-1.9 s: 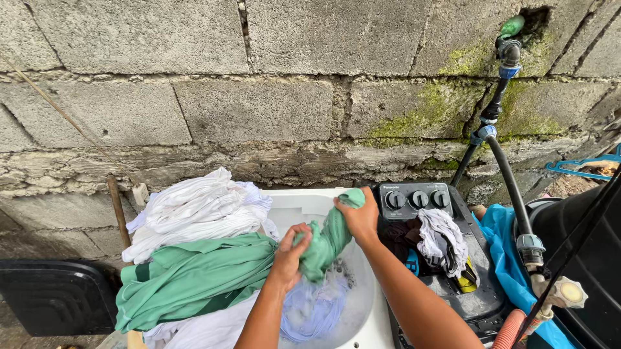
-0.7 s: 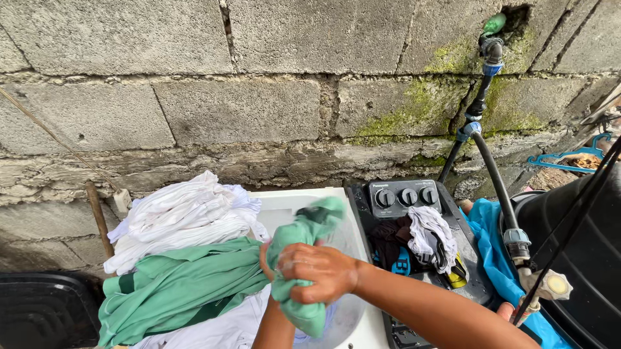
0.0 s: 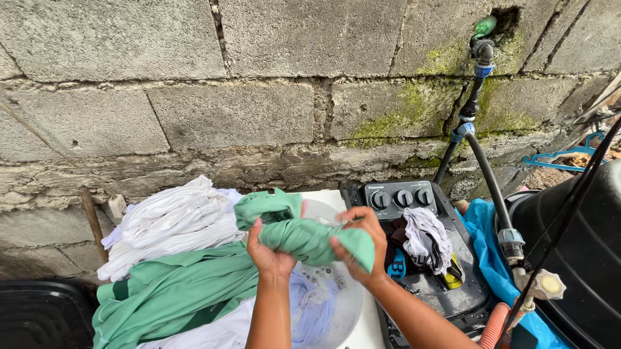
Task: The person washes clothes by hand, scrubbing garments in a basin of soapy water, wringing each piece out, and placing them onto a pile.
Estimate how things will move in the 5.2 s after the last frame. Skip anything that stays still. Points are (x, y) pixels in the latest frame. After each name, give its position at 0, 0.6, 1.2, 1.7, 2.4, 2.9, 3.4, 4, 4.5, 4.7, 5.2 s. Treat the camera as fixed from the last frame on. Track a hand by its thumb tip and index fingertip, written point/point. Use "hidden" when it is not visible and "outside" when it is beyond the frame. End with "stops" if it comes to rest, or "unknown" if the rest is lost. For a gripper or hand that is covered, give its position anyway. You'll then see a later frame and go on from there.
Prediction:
green shirt: (299, 236) (317, 240) (318, 278) (312, 278) (322, 243) (333, 243) (303, 261) (329, 260) (331, 289) (321, 292) (321, 297)
left hand: (256, 220)/(272, 203) (326, 250)/(314, 229) (343, 326)/(360, 313) (341, 315)/(357, 306) (331, 261)/(321, 261) (321, 261)/(321, 250) (272, 227)/(292, 216) (334, 260)/(322, 236) (363, 342)/(375, 340) (350, 337)/(364, 335) (364, 326)/(371, 321)
right hand: (330, 240)/(340, 229) (328, 227)/(312, 230) (295, 258)/(302, 251) (298, 255)/(305, 251) (311, 195)/(316, 204) (287, 281)/(295, 260) (316, 336)/(341, 326) (355, 245)/(347, 245) (293, 261)/(307, 265) (291, 262)/(296, 264) (297, 267)/(296, 266)

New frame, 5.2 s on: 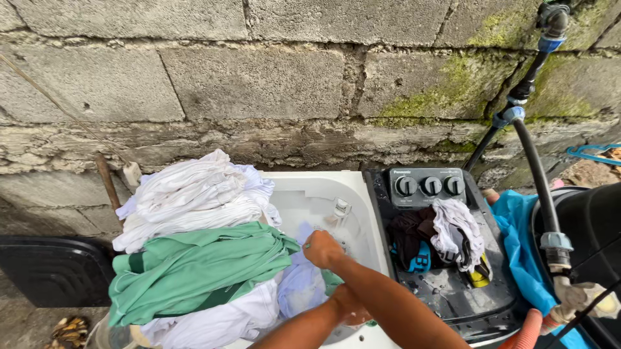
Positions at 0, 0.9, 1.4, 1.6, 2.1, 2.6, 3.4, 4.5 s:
green shirt: (331, 281) (364, 213) (282, 202) (230, 221) (187, 222) (212, 238) (199, 245) (199, 245)
left hand: (373, 313)/(380, 308) (354, 235)/(318, 196) (302, 224)/(260, 193) (222, 218)/(197, 191) (150, 248)/(131, 217) (166, 265)/(143, 228) (297, 273)/(293, 267) (286, 299)/(276, 284)
right hand: (307, 249)/(306, 247) (319, 127)/(331, 132) (203, 113)/(232, 144) (139, 77)/(169, 119) (264, 147)/(258, 155) (264, 200)/(268, 188) (332, 224)/(326, 219) (304, 329)/(301, 324)

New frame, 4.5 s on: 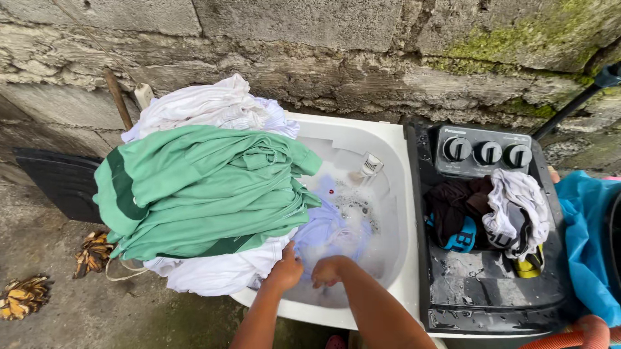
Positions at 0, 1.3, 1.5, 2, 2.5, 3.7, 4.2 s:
white tank top: hidden hidden hidden hidden (325, 242) (373, 206) (346, 204)
left hand: (299, 259)/(290, 242) (306, 266)/(295, 245) (307, 268)/(297, 248) (307, 268)/(299, 250) (316, 275)/(307, 252) (334, 156)/(326, 149) (346, 76)/(349, 65)
right hand: (313, 291)/(311, 284) (339, 284)/(342, 276) (330, 249)/(339, 235) (335, 237)/(333, 234) (335, 233)/(333, 229) (454, 123)/(444, 96) (402, 163)/(396, 146)

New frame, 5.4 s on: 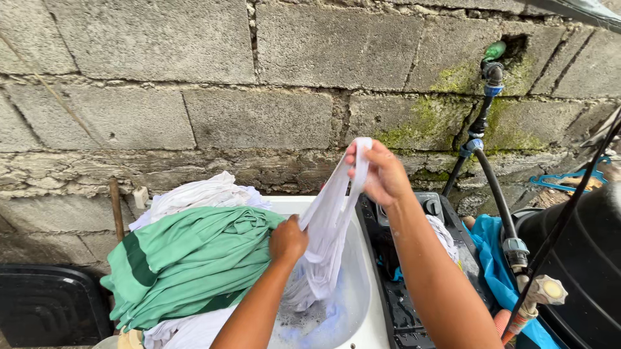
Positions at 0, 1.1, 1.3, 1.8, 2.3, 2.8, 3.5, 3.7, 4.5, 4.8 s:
white tank top: (327, 228) (329, 226) (327, 224) (318, 192) (319, 180) (300, 275) (301, 290) (303, 290) (319, 174) (316, 211)
left hand: (305, 227)/(300, 226) (293, 167)/(290, 170) (342, 152)/(332, 149) (337, 222)/(319, 201) (321, 253)/(311, 245) (293, 289)/(282, 276) (298, 318)/(289, 303) (304, 308)/(289, 290) (317, 209)/(311, 207) (318, 193)/(311, 181)
right hand: (365, 149)/(357, 142) (374, 151)/(373, 143) (332, 170)/(334, 154) (318, 107)/(320, 92) (320, 90)/(320, 71) (300, 258)/(306, 247) (296, 318)/(301, 315) (299, 273)/(305, 276) (360, 50)/(361, 53) (337, 187)/(341, 187)

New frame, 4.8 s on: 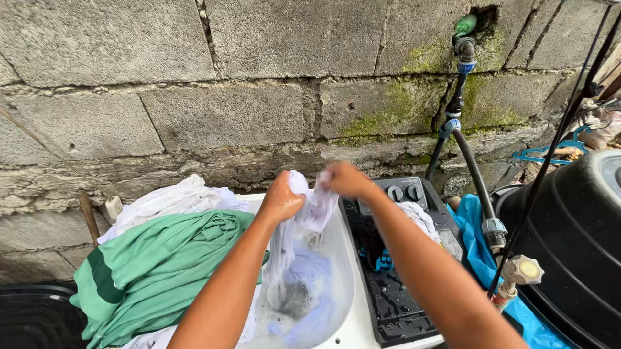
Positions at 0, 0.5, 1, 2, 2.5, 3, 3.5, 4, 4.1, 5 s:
white tank top: (301, 211) (293, 220) (310, 233) (322, 262) (311, 242) (303, 250) (298, 239) (300, 252) (303, 260) hidden
left hand: (302, 193)/(294, 180) (300, 183)/(295, 172) (290, 200)/(307, 235) (275, 231)/(290, 234) (293, 193)/(321, 205) (283, 211)/(289, 224) (268, 228)/(283, 219) (303, 244)/(299, 236) (310, 256)/(307, 248) (338, 309)/(340, 301)
right hand: (321, 185)/(326, 184) (294, 213)/(299, 166) (299, 201)/(306, 191) (338, 261)/(350, 257) (299, 238)/(305, 203) (300, 230)/(309, 211) (311, 221)/(317, 225) (304, 240)/(293, 244) (296, 243)/(292, 249) (275, 280)/(273, 281)

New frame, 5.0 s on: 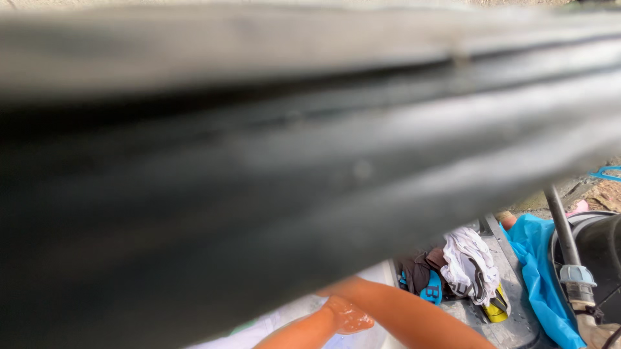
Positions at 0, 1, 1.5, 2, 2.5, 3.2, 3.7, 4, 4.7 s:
white tank top: hidden hidden (342, 262) (330, 244) (355, 231) (284, 178) (183, 192) (196, 209) (193, 211)
left hand: (371, 325)/(375, 317) (379, 338)/(383, 333) (347, 275)/(347, 269) (322, 245)/(306, 246) (326, 247)/(317, 237) (279, 234)/(256, 203) (118, 218)/(114, 187) (151, 230)/(141, 198) (196, 230)/(194, 217)
right hand: (302, 284)/(300, 284) (307, 290)/(305, 286) (334, 225)/(338, 232) (328, 222)/(346, 200) (349, 164)/(361, 154) (329, 97)/(338, 81) (266, 164)/(269, 160) (261, 193)/(268, 189) (302, 200)/(302, 207)

